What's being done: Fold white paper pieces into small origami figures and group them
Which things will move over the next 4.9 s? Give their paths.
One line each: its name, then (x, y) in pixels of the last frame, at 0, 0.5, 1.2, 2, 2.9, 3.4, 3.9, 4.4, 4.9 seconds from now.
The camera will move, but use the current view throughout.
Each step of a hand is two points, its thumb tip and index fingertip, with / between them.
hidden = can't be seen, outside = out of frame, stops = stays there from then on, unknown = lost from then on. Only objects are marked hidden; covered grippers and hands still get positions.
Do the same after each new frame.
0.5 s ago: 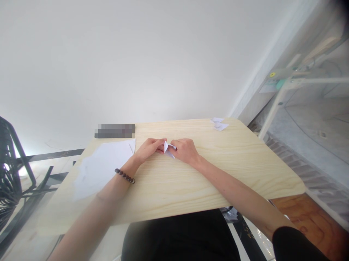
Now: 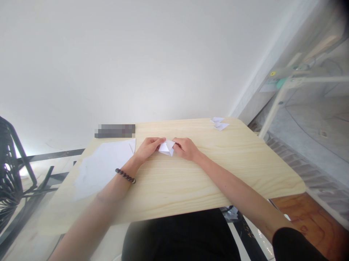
left hand: (165, 139)/(163, 148) (167, 143)/(170, 145) (166, 141)/(168, 144) (166, 142)/(168, 145) (168, 144)/(168, 147) (167, 141)/(170, 143) stops

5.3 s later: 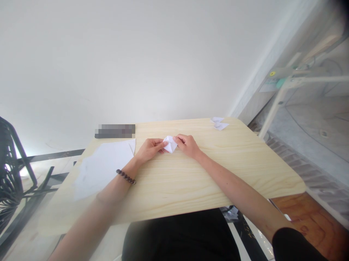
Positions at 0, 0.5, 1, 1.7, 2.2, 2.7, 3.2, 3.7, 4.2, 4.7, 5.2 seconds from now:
left hand: (168, 143)/(171, 145) (168, 144)/(170, 144) (169, 148)/(168, 146) (166, 141)/(169, 146) (169, 147)/(168, 143) (169, 147)/(167, 143) (166, 141)/(169, 144) (166, 141)/(169, 141) (166, 142)/(167, 143) (166, 142)/(168, 143) (164, 141)/(167, 138)
right hand: (175, 139)/(178, 146) (173, 142)/(175, 146) (173, 143)/(175, 147) (175, 140)/(175, 145) (174, 140)/(179, 147) (173, 141)/(180, 148) stops

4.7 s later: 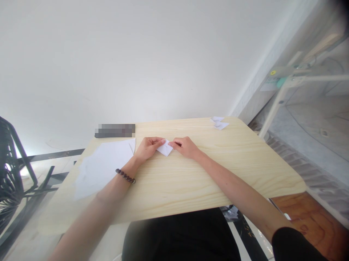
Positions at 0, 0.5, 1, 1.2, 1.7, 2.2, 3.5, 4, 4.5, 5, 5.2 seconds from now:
folded white paper piece: (165, 147) (165, 146) (166, 145) (166, 146) (167, 144) (168, 144) (168, 141) stops
right hand: (171, 144)/(178, 150) (171, 142)/(177, 149) (172, 141)/(177, 148) (172, 141)/(177, 148) (173, 139)/(177, 146) (173, 139)/(179, 146) (176, 138)/(175, 137) (176, 140)/(172, 136) (175, 140)/(172, 137) stops

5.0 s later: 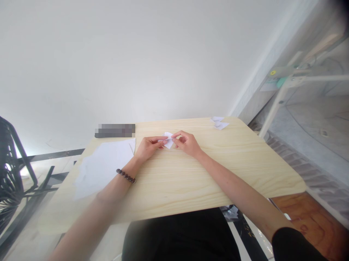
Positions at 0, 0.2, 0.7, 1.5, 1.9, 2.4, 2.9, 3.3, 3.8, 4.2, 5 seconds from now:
folded white paper piece: (169, 141) (168, 141) (168, 142) (168, 142) (168, 142) (168, 143) (168, 144) (168, 145) (168, 144) (168, 147) (166, 147)

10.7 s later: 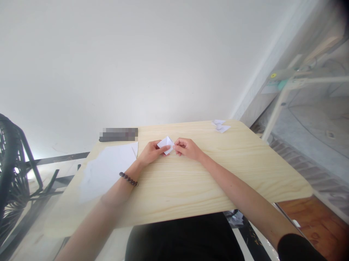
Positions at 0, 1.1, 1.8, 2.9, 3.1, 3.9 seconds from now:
right hand: (175, 148)/(176, 150) (175, 148)/(176, 153) (174, 149)/(176, 152) (176, 144)/(175, 142) (179, 144)/(177, 144) (180, 147)/(175, 148)

